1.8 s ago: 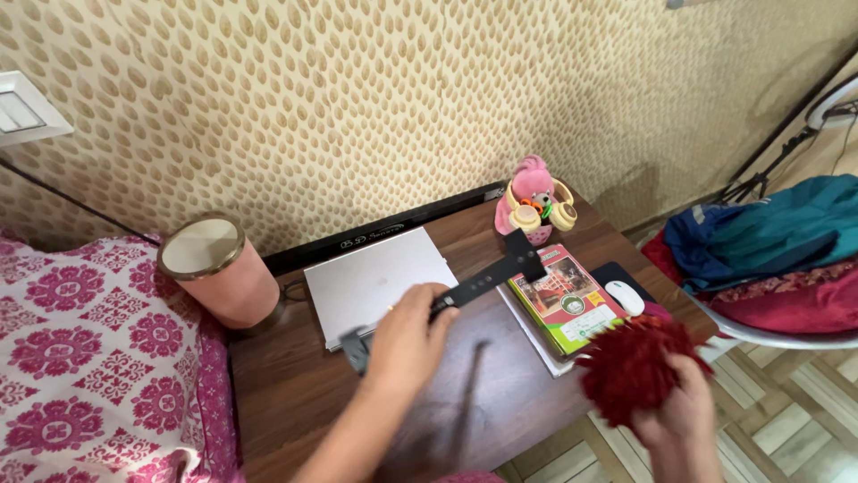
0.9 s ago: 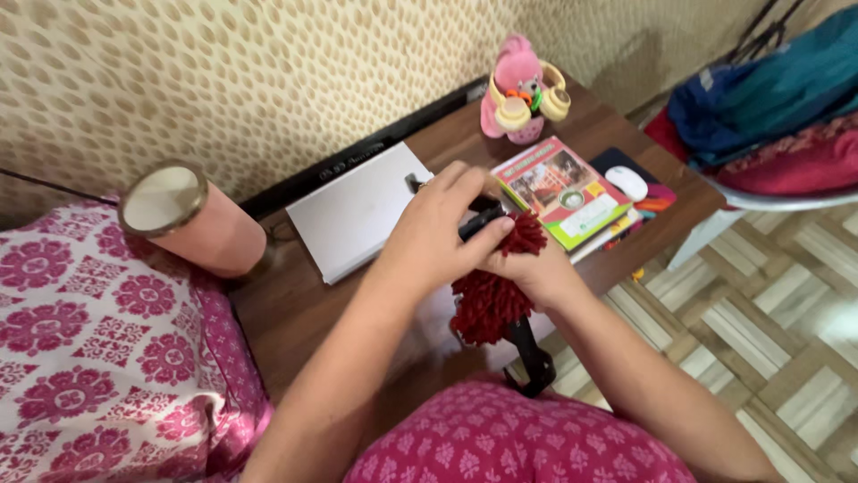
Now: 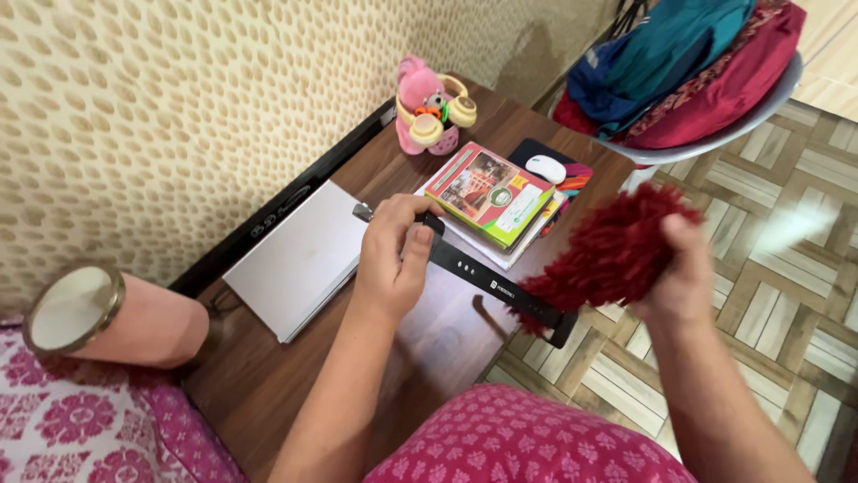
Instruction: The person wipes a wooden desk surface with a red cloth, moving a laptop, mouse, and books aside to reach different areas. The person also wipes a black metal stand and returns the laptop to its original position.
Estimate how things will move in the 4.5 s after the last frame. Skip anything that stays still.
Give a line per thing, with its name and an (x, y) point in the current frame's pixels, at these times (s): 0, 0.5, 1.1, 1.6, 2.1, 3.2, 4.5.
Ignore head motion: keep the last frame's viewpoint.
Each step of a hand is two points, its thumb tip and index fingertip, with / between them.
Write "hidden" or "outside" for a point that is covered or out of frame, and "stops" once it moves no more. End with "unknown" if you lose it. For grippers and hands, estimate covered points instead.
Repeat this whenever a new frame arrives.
black metal laptop stand: (485, 279) (501, 316) (436, 262) (391, 238) (443, 247) (322, 277) (347, 266)
red shaggy cleaning cloth: (617, 252) (472, 304) (577, 207) (646, 197) (528, 268) (521, 311) (456, 324)
left hand: (429, 225)/(434, 212) (451, 215)/(457, 208) (305, 215)/(342, 209) (262, 244)/(294, 235) (318, 264)/(335, 248) (342, 273)/(343, 265) (361, 267)/(377, 260)
right hand: (665, 226)/(650, 197) (465, 289)/(453, 256) (615, 187)/(575, 160) (719, 168)/(678, 153) (562, 253)/(553, 240) (524, 285)/(517, 265) (455, 337)/(453, 307)

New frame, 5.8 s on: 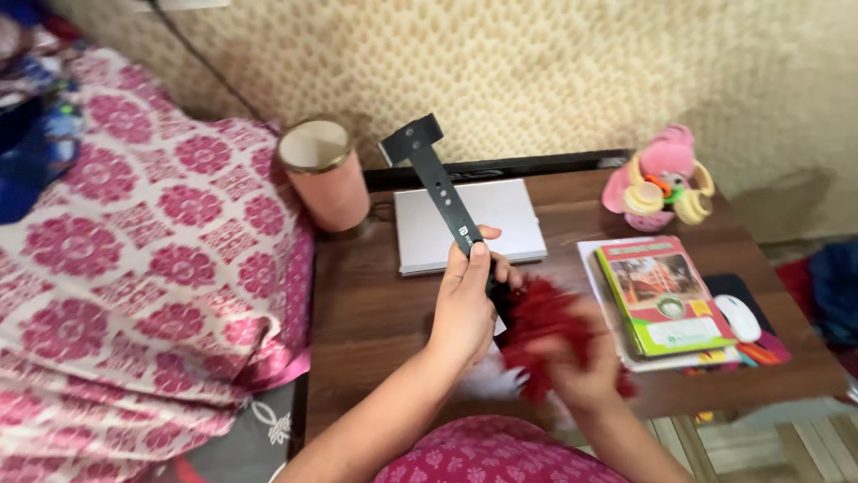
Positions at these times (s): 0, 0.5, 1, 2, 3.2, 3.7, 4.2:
black metal laptop stand: (466, 235) (423, 234) (301, 271) (277, 341) (125, 375) (313, 275) (518, 282)
red shaggy cleaning cloth: (550, 335) (459, 344) (469, 279) (398, 320) (393, 304) (377, 334) (377, 334)
left hand: (481, 246)/(497, 238) (434, 250)/(452, 245) (292, 284)/(334, 303) (262, 378)/(287, 404) (109, 396)/(161, 415) (289, 287)/(287, 324) (471, 291)/(444, 273)
right hand: (534, 342)/(561, 301) (482, 352)/(464, 319) (484, 286)/(466, 264) (387, 308)/(378, 281) (377, 291)/(380, 282) (538, 268)/(526, 262) (585, 335)/(587, 326)

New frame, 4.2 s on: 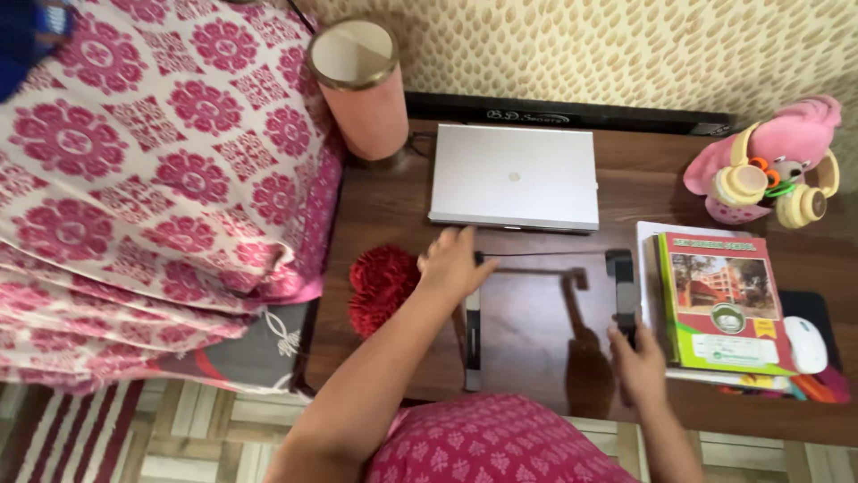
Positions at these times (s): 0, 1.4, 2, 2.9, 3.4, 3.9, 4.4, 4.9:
silver laptop: (515, 177) (499, 182) (495, 184) (614, 254) (702, 289) (691, 293) (696, 295) (715, 296)
left hand: (496, 264)/(470, 238) (469, 364)/(458, 330) (449, 326)/(437, 300) (499, 255)/(501, 248) (607, 261)/(596, 241) (609, 279)/(591, 256) (608, 284)/(590, 259) (406, 301)/(382, 257)
right hand: (610, 330)/(614, 321) (563, 202)/(568, 211) (552, 203)/(549, 215) (700, 306)/(709, 285) (774, 345)/(758, 338) (761, 350)/(756, 368) (759, 357)/(800, 374) (502, 309)/(521, 258)

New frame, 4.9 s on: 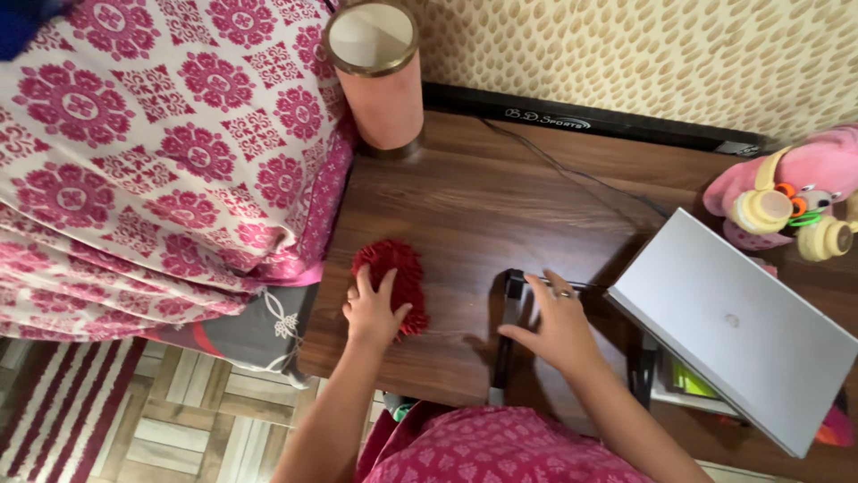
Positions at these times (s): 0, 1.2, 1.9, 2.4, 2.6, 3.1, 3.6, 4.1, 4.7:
red shaggy cleaning cloth: (389, 286) (482, 271) (519, 223) (495, 266) (569, 229) (520, 164) (463, 162) (452, 221) (461, 266)
left hand: (409, 307)/(388, 259) (401, 311)/(392, 250) (417, 315)/(401, 235) (417, 315)/(400, 235) (417, 316)/(400, 236) (415, 313)/(398, 236) (412, 313)/(399, 235) (422, 315)/(404, 236) (383, 91)/(360, 68)
right hand: (507, 329)/(532, 278) (468, 270)/(489, 243) (487, 204)/(531, 181) (476, 247)/(513, 219) (556, 205)/(611, 199) (490, 141)/(536, 122) (439, 155)/(450, 114) (433, 232)/(429, 193) (423, 271)/(451, 222)

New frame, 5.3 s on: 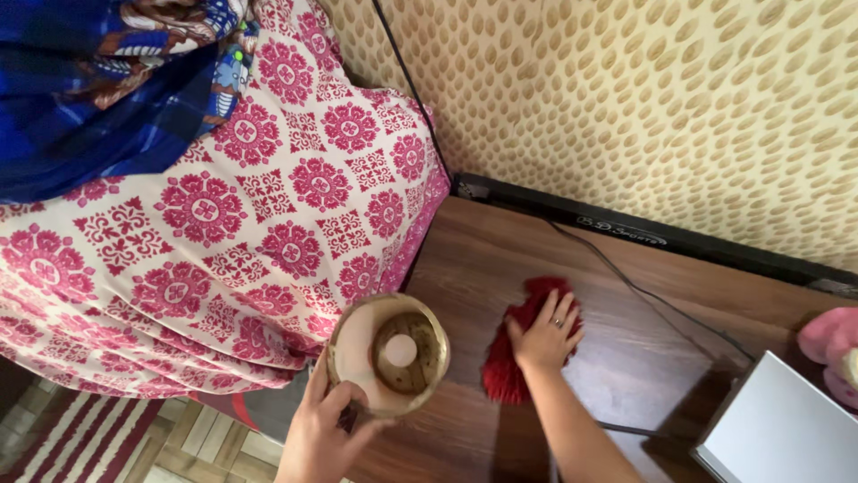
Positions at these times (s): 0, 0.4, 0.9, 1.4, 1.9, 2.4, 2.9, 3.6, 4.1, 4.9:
red shaggy cleaning cloth: (528, 341) (518, 253) (465, 224) (441, 317) (555, 260) (535, 202) (456, 185) (466, 274) (473, 232) (471, 320)
pink lamp with gold rim: (389, 357) (409, 346) (410, 335) (386, 366) (390, 383) (418, 340) (425, 327) (426, 337) (427, 335) (411, 355)
left hand: (393, 421)/(361, 395) (467, 373)/(422, 263) (462, 351)/(404, 247) (418, 417)/(396, 296) (411, 414)/(404, 307) (455, 371)/(431, 267) (418, 284)/(430, 256) (423, 300)/(435, 261) (424, 289)/(433, 261) (440, 408)/(417, 292)
right hand: (508, 321)/(555, 292) (494, 251)/(517, 215) (444, 231)/(446, 193) (431, 341)/(419, 310) (531, 249)/(563, 229) (541, 202)/(565, 186) (453, 192)/(451, 166) (470, 290)/(452, 262) (463, 226)/(473, 200) (465, 327)/(448, 304)

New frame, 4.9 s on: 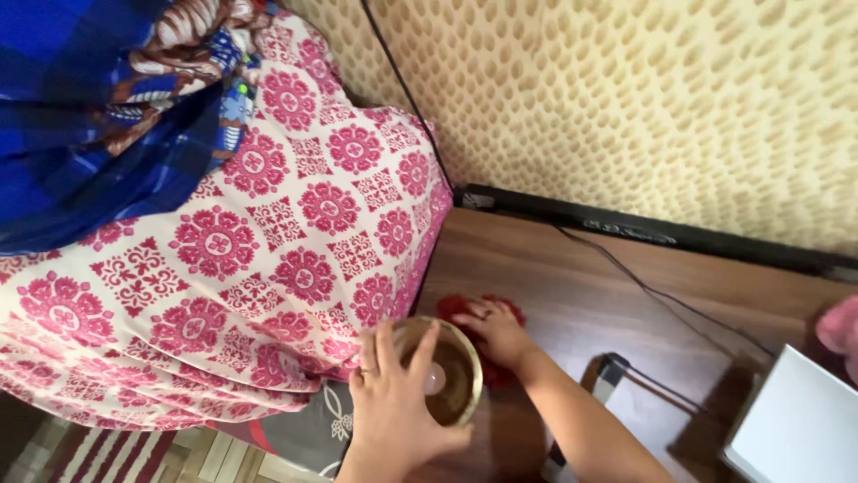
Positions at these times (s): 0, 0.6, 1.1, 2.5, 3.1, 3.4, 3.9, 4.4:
red shaggy cleaning cloth: (483, 333) (553, 310) (551, 291) outside outside outside (509, 367) (527, 281)
pink lamp with gold rim: (426, 376) (494, 203) (487, 183) stops
left hand: (463, 431)/(431, 314) (522, 228)/(490, 143) (470, 244)/(436, 198) outside outside outside outside outside
right hand: (477, 341)/(458, 319) (540, 307)/(552, 267) (537, 289)/(550, 251) outside outside outside (511, 375)/(521, 336) (520, 306)/(521, 271)

